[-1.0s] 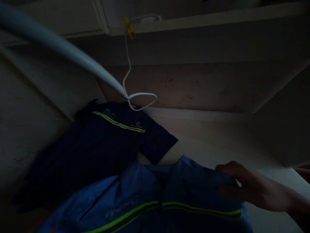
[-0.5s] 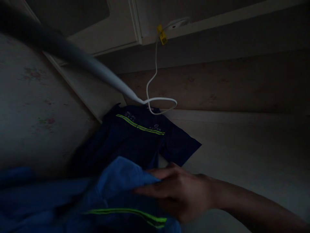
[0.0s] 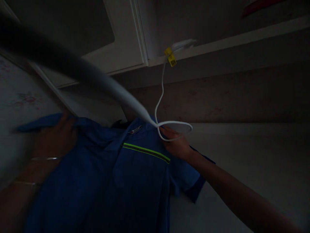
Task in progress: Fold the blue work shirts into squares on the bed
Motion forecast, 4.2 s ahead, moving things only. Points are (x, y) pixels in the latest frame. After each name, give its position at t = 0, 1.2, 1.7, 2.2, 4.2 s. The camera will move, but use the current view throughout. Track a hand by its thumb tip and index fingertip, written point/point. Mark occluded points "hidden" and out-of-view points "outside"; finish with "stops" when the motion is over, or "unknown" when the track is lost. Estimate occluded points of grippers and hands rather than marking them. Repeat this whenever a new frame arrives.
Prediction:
lighter blue work shirt with neon stripe: (114, 184) (131, 178) (131, 178) (131, 178) (138, 170)
right hand: (164, 140)/(156, 127) (178, 158)/(174, 152) (235, 193)/(229, 179) outside (170, 139)/(173, 137)

